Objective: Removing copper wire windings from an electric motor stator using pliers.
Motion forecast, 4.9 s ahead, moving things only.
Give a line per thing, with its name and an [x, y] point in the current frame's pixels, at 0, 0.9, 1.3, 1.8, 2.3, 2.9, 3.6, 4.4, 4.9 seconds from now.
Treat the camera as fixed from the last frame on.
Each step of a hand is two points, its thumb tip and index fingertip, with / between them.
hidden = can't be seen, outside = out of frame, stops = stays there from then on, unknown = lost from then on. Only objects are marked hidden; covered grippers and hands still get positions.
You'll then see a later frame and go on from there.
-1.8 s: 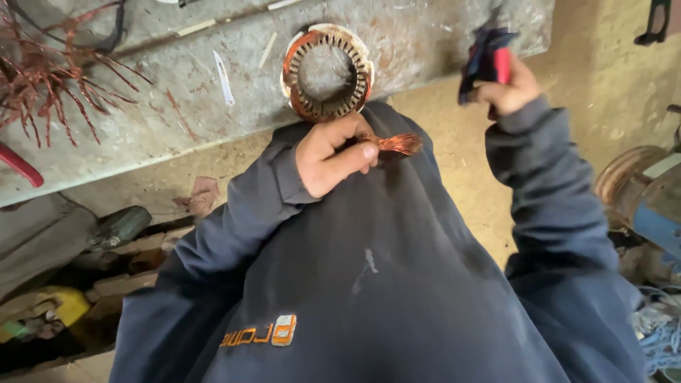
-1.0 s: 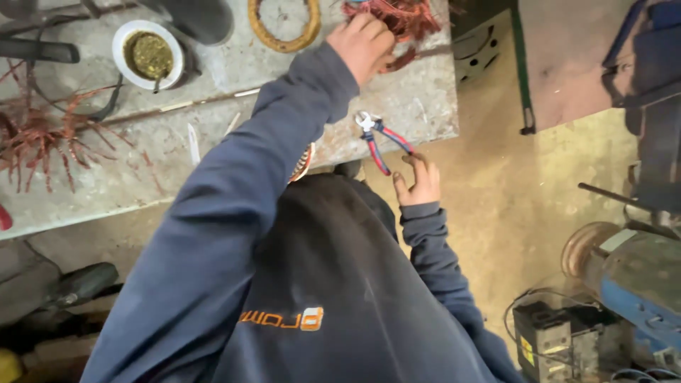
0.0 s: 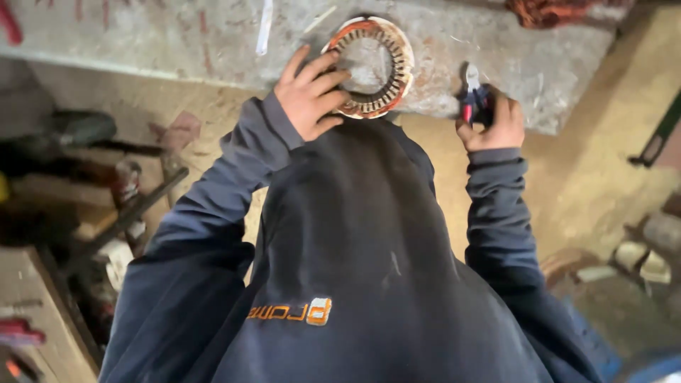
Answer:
ring-shaped motor stator: [367, 67] [325, 79] [331, 72] [331, 75] [338, 77] [355, 63] [351, 63] [316, 65] [316, 65]
red and blue cutting pliers: [472, 98] [427, 84] [398, 74] [434, 106] stops
bent copper wire bundle: hidden hidden hidden hidden hidden hidden [380, 96] outside outside
left hand: [338, 122]/[345, 97] [313, 124]/[307, 107] [315, 120]/[316, 101] [337, 134]/[340, 111] [341, 129]/[343, 115] [349, 108]/[346, 83] [360, 97]/[360, 92] [331, 116]/[342, 91] [328, 107]/[346, 87]
right hand: [463, 120]/[492, 87] [423, 102]/[444, 82] [403, 102]/[419, 79] [367, 115]/[357, 96] [364, 117]/[362, 103] [337, 129]/[358, 107] [365, 109]/[392, 117] outside outside

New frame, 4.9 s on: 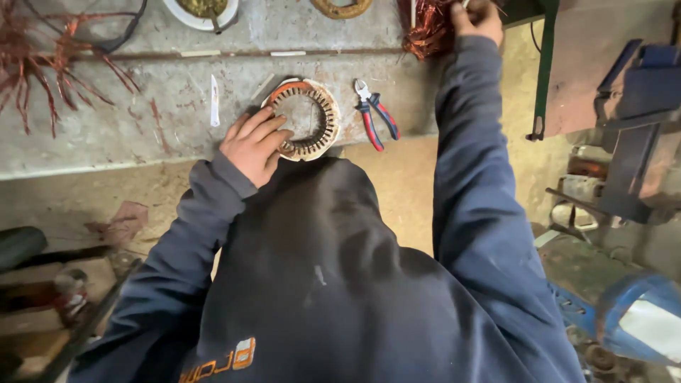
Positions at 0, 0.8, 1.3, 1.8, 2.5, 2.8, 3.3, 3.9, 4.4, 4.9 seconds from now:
red and blue cutting pliers: [372, 113] [372, 113] [372, 113] [372, 113] [372, 113] [372, 113] [372, 113] [372, 113] [344, 125] [380, 113]
bent copper wire bundle: [460, 15] [403, 28] [380, 25] [359, 137] [338, 154] [346, 142] [363, 129] [357, 113] [323, 111] [356, 75]
white insulation strip: hidden [381, 3] outside [370, 97] [453, 112] [440, 41] stops
left hand: [277, 153]/[288, 132] [381, 32]/[367, 16] [362, 28]/outside [362, 110]/[357, 98] [342, 123]/[337, 120] [342, 114]/[334, 112] [346, 119]/[344, 97] [333, 105]/[335, 93] [304, 105]/[300, 83] [348, 65]/[351, 55]
right hand: [460, 6]/[473, 3] [424, 25]/[426, 21] [446, 75]/[458, 58] [404, 103]/[407, 91] [482, 124]/[476, 108] [423, 170]/[420, 122] [393, 135]/[379, 126] [388, 115]/[377, 104] [348, 148]/[356, 115] [364, 135]/[364, 130]

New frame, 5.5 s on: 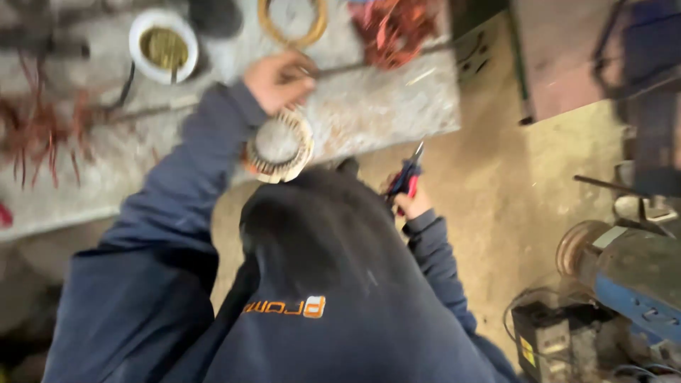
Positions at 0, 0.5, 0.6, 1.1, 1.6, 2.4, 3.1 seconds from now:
ring-shaped motor stator: [277, 145] [293, 148] [295, 153] [295, 161] [298, 174] [308, 148] [310, 142]
red and blue cutting pliers: [408, 178] [364, 113] [358, 121] stops
copper wire bundle: hidden hidden hidden hidden [271, 184] [279, 168] [328, 178]
left hand: [312, 84]/[316, 71] [253, 188]/[260, 161] [259, 185]/[262, 164] [266, 190]/[274, 166] [269, 193]/[271, 169] [280, 183]/[264, 146] [299, 185]/[268, 136]
right hand: [394, 197]/[393, 174] [368, 136]/[375, 107] [339, 156]/[340, 131] [266, 206]/[272, 186] [276, 196]/[278, 184] [270, 159]/[280, 175] [336, 170]/[345, 178]

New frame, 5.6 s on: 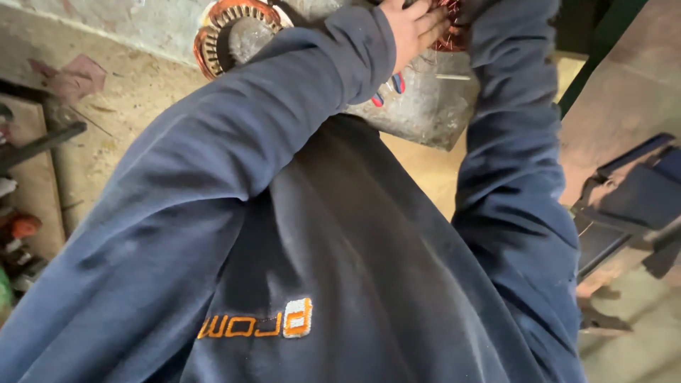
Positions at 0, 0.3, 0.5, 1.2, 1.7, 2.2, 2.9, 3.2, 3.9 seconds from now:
ring-shaped motor stator: [243, 40] [243, 40] [243, 40] [260, 95] [249, 82] [257, 77] [239, 59] [256, 34] [276, 36]
left hand: [415, 41]/[442, 13] [400, 47]/[436, 18] [375, 62]/[424, 20] [200, 99]/[230, 52] [201, 79]/[228, 50] [214, 86]/[224, 50] [205, 85]/[199, 64] [239, 77]/[238, 61] [264, 78]/[255, 80]

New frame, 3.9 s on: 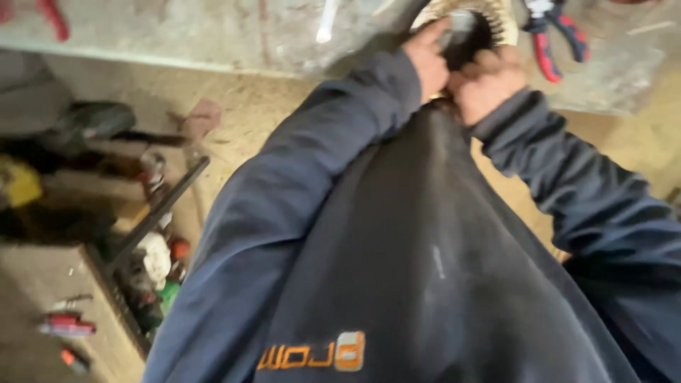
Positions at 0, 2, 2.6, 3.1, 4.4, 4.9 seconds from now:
ring-shaped motor stator: [465, 37] [441, 51] [405, 62] [393, 64] [394, 54] [401, 62]
red and blue cutting pliers: [553, 34] hidden [457, 120] [433, 115] [436, 106] [439, 130]
curved copper wire bundle: hidden hidden hidden hidden [436, 72] [451, 83]
left hand: [441, 82]/[426, 87] [426, 93]/[435, 56] [394, 96]/[400, 77] [385, 99]/[387, 84] [392, 92]/[386, 82] [391, 93]/[384, 91]

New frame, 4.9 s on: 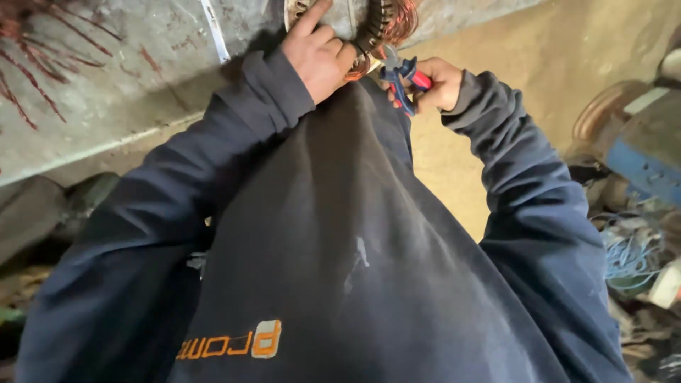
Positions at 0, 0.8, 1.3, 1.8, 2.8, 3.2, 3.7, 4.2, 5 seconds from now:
ring-shaped motor stator: [338, 23] outside outside outside outside [333, 1] [311, 16] [312, 10] [306, 17]
red and blue cutting pliers: [401, 80] outside outside outside [453, 12] [461, 14] outside stops
curved copper wire bundle: [396, 27] outside outside outside [398, 44] [368, 56] [338, 70] [346, 30] [347, 39]
left hand: [340, 59]/[332, 60] [404, 13]/outside outside [416, 3]/outside [378, 39]/[371, 29] [353, 56]/[357, 22] [305, 82]/[356, 10] [325, 72]/outside [327, 69]/outside
right hand: [416, 109]/[390, 88] [477, 49]/[421, 39] [489, 17]/[432, 24] [491, 10]/[425, 14] [447, 50]/[444, 17] [445, 51]/[436, 35] [346, 54]/[349, 66] [328, 27]/[350, 41] [354, 39]/[338, 49]

